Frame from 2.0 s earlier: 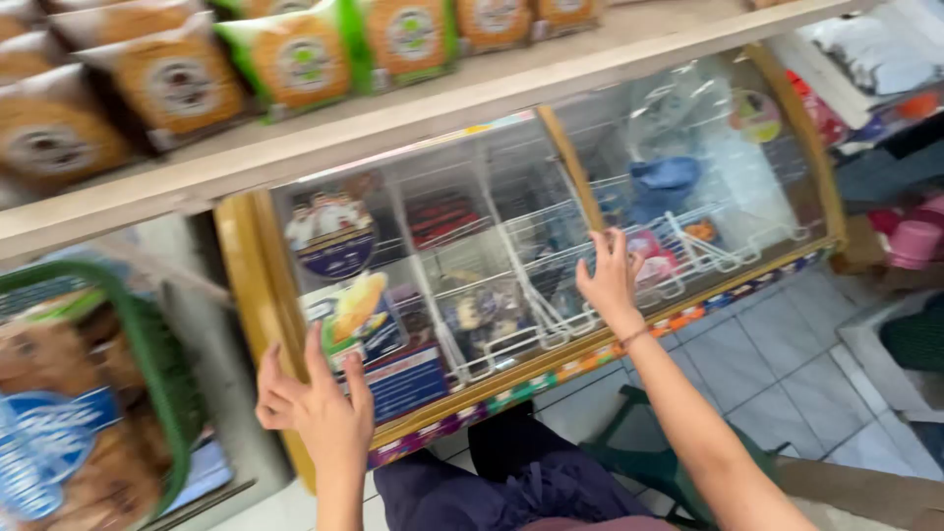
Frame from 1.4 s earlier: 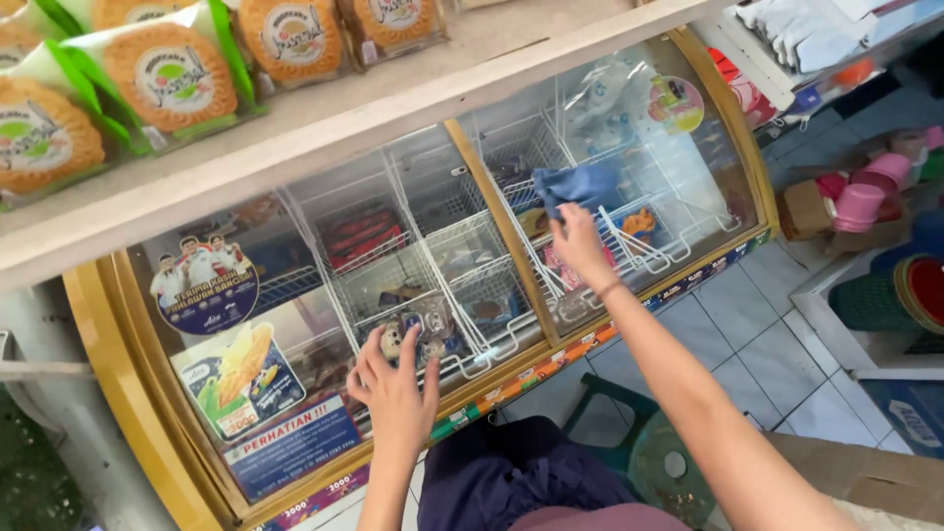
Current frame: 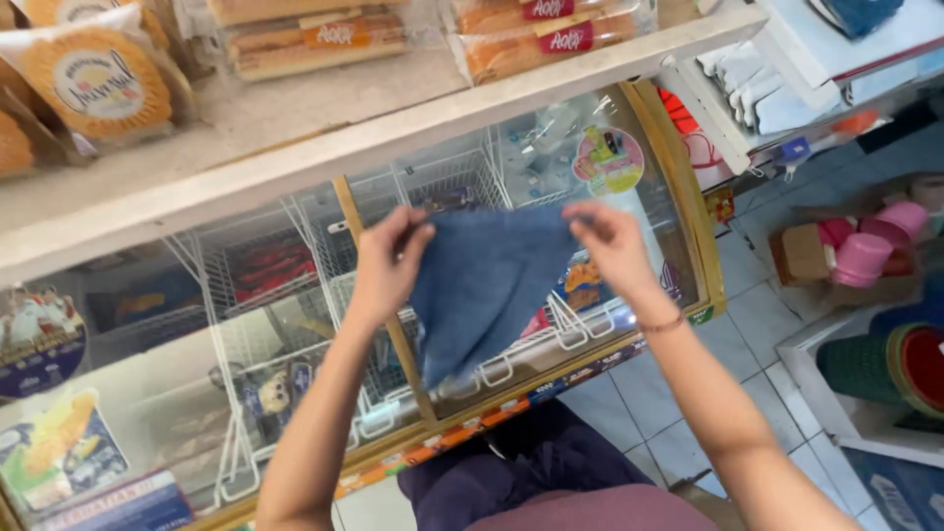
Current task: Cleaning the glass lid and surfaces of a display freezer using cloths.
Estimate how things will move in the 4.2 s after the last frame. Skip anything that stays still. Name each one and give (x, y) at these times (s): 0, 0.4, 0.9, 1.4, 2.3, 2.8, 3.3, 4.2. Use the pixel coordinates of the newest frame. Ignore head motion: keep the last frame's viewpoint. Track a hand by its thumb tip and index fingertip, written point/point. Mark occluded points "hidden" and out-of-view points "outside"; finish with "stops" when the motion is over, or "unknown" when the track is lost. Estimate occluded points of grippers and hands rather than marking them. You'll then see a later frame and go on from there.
blue cleaning cloth: (484, 280) (543, 232) (517, 287) (503, 274) (509, 192) (582, 295) (590, 173) (657, 309)
left hand: (430, 229)/(425, 221) (469, 314)/(473, 299) (458, 307)/(447, 289) (510, 308)/(498, 270) (501, 200)/(490, 174) (592, 339)/(586, 302) (585, 180)/(570, 154) (648, 351)/(658, 324)
right hand: (573, 228)/(565, 217) (652, 253)/(642, 249) (582, 262)/(581, 247) (517, 296)/(519, 259) (510, 199)/(501, 168) (605, 334)/(592, 306) (590, 174)/(587, 152) (666, 347)/(664, 321)

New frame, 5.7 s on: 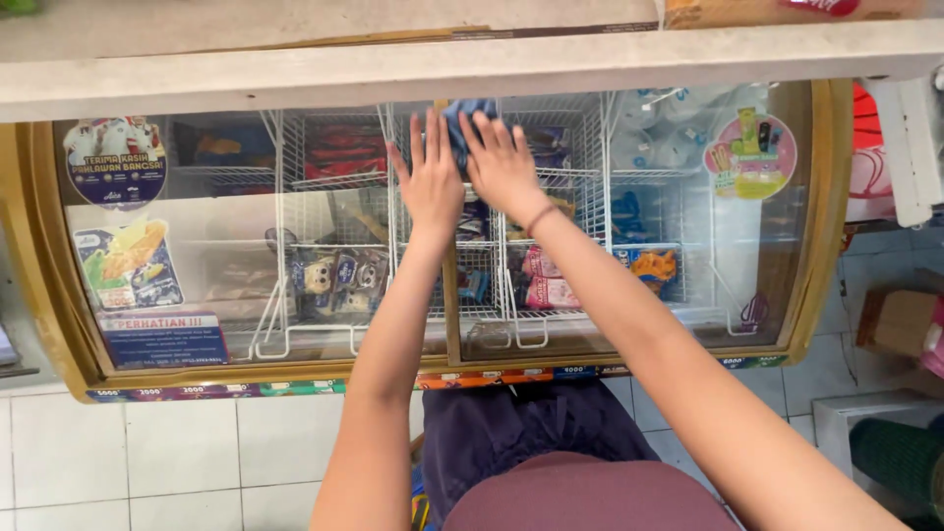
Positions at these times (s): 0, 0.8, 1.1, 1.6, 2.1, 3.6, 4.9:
blue cleaning cloth: (463, 125) (528, 326) (544, 233) (599, 141) (665, 263) (729, 328) (710, 32)
left hand: (455, 154)/(437, 114) (502, 371)/(513, 340) (545, 278)/(542, 235) (593, 197)/(613, 159) (673, 302)/(684, 257) (730, 351)/(766, 337) (731, 37)/(740, 16)
right hand: (469, 160)/(464, 114) (548, 360)/(527, 337) (578, 256)/(556, 228) (634, 199)/(622, 161) (713, 281)/(692, 251) (754, 363)/(749, 344) (744, 42)/(746, 19)

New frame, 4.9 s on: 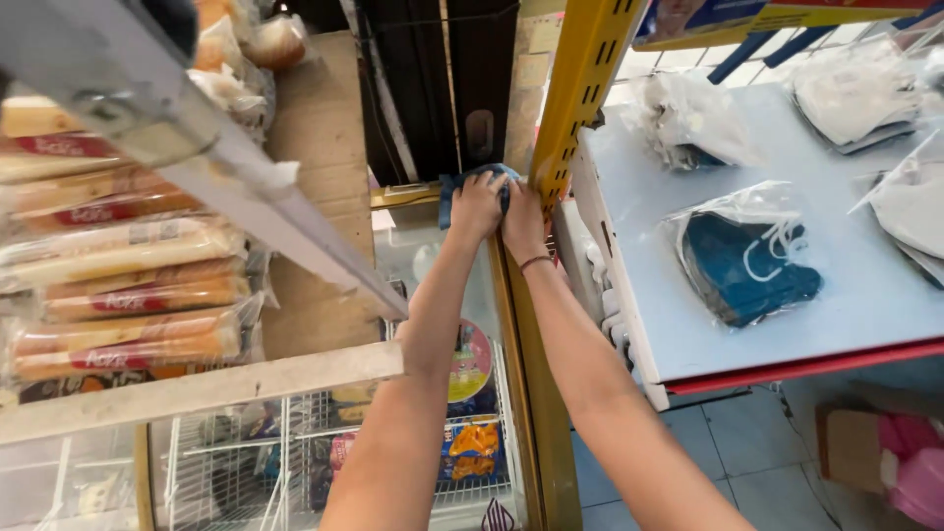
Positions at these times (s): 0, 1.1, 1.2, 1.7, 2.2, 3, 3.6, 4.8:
blue cleaning cloth: (479, 192) (551, 471) (543, 488) (397, 496) (295, 513) (271, 327) (325, 423) (389, 417)
left hand: (499, 193)/(505, 173) (537, 518)/(553, 504) outside/(546, 516) outside/(382, 523) outside/(292, 524) (270, 349)/(272, 320) (323, 452)/(318, 416) (399, 450)/(390, 403)
right hand: (510, 196)/(509, 177) outside/(558, 506) outside/(554, 518) outside/(402, 516) outside/(312, 526) (307, 353)/(288, 327) (364, 445)/(335, 415) (440, 432)/(410, 406)

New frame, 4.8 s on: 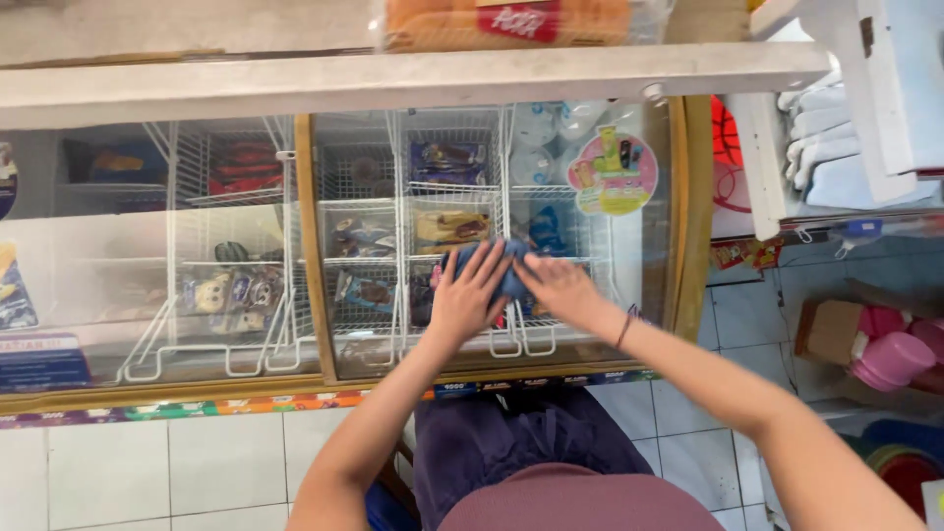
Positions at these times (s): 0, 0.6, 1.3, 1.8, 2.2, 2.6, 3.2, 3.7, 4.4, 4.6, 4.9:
blue cleaning cloth: (499, 268) (569, 117) (576, 334) (447, 347) (381, 326) (359, 235) (324, 158) (291, 143) (295, 308) (267, 243) (229, 141)
left hand: (508, 298)/(507, 253) (570, 134)/(566, 113) (571, 369)/(588, 345) (442, 387)/(454, 357) (364, 366)/(372, 335) (343, 263)/(347, 226) (324, 194)/(323, 162) (296, 179)/(295, 147) (274, 344)/(281, 313) (253, 275)/(251, 240) (212, 153)/(206, 117)
right hand: (542, 288)/(519, 261) (593, 135)/(577, 104) (614, 378)/(593, 351) (494, 377)/(468, 356) (416, 363)/(392, 339) (383, 267)/(365, 233) (358, 201)/(331, 168) (312, 180)/(293, 148) (319, 339)/(287, 311) (278, 281)/(271, 241) (242, 164)/(229, 118)

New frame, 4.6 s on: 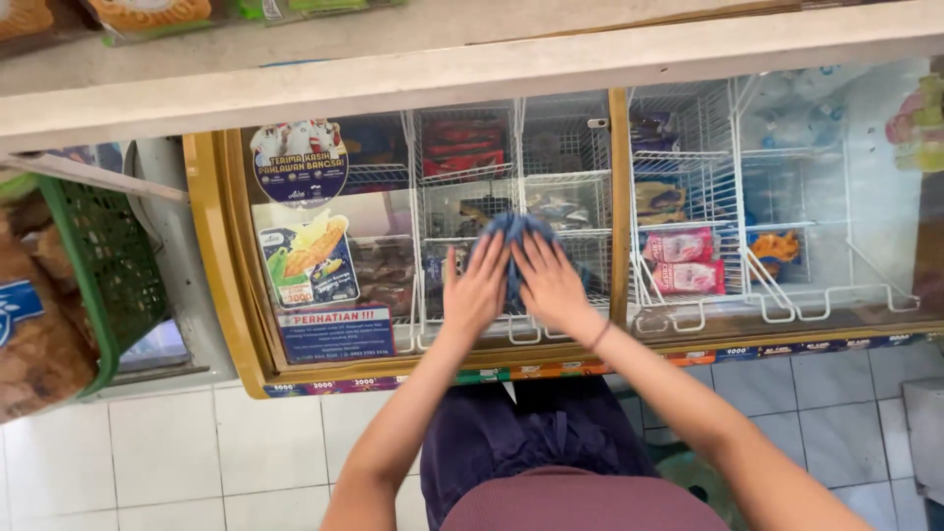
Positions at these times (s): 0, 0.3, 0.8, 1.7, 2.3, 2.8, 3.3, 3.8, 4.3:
blue cleaning cloth: (516, 243) (483, 140) (469, 173) (343, 186) (321, 204) (351, 346) (475, 315) (581, 304) (502, 332)
left hand: (501, 276)/(505, 240) (470, 152)/(469, 116) (467, 216)/(458, 182) (317, 156)/(304, 136) (332, 248)/(311, 223) (372, 370)/(356, 354) (495, 346)/(474, 327) (592, 340)/(570, 319) (504, 355)/(488, 350)
right hand: (522, 282)/(518, 241) (486, 163)/(482, 117) (478, 223)/(469, 182) (331, 158)/(324, 147) (364, 246)/(317, 222) (388, 367)/(365, 354) (518, 340)/(486, 331) (618, 343)/(593, 328) (531, 354)/(504, 344)

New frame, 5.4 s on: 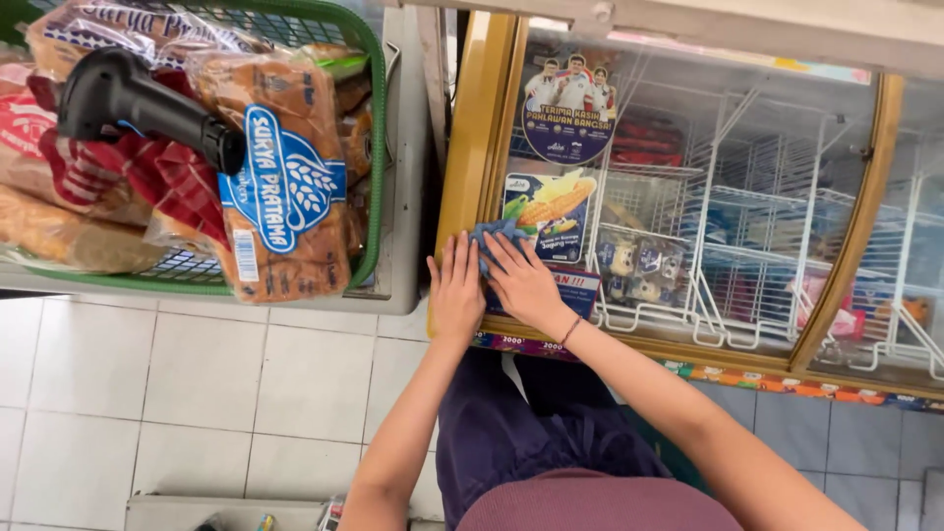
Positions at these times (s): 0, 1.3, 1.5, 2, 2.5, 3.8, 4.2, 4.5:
blue cleaning cloth: (497, 245) (535, 65) (520, 132) (491, 320) (580, 350) (776, 367) (681, 311) (596, 275)
left hand: (473, 278)/(470, 240) (497, 109)/(507, 66) (483, 183)/(494, 140) (456, 362)/(469, 326) (534, 382)/(559, 361) (783, 351)/(777, 343) (667, 287)/(663, 280) (607, 288)/(596, 265)
right hand: (491, 282)/(481, 251) (530, 103)/(515, 71) (522, 175)/(504, 142) (510, 350)/(483, 328) (592, 384)/(573, 369) (790, 367)/(783, 349) (695, 294)/(682, 296) (610, 267)/(600, 255)

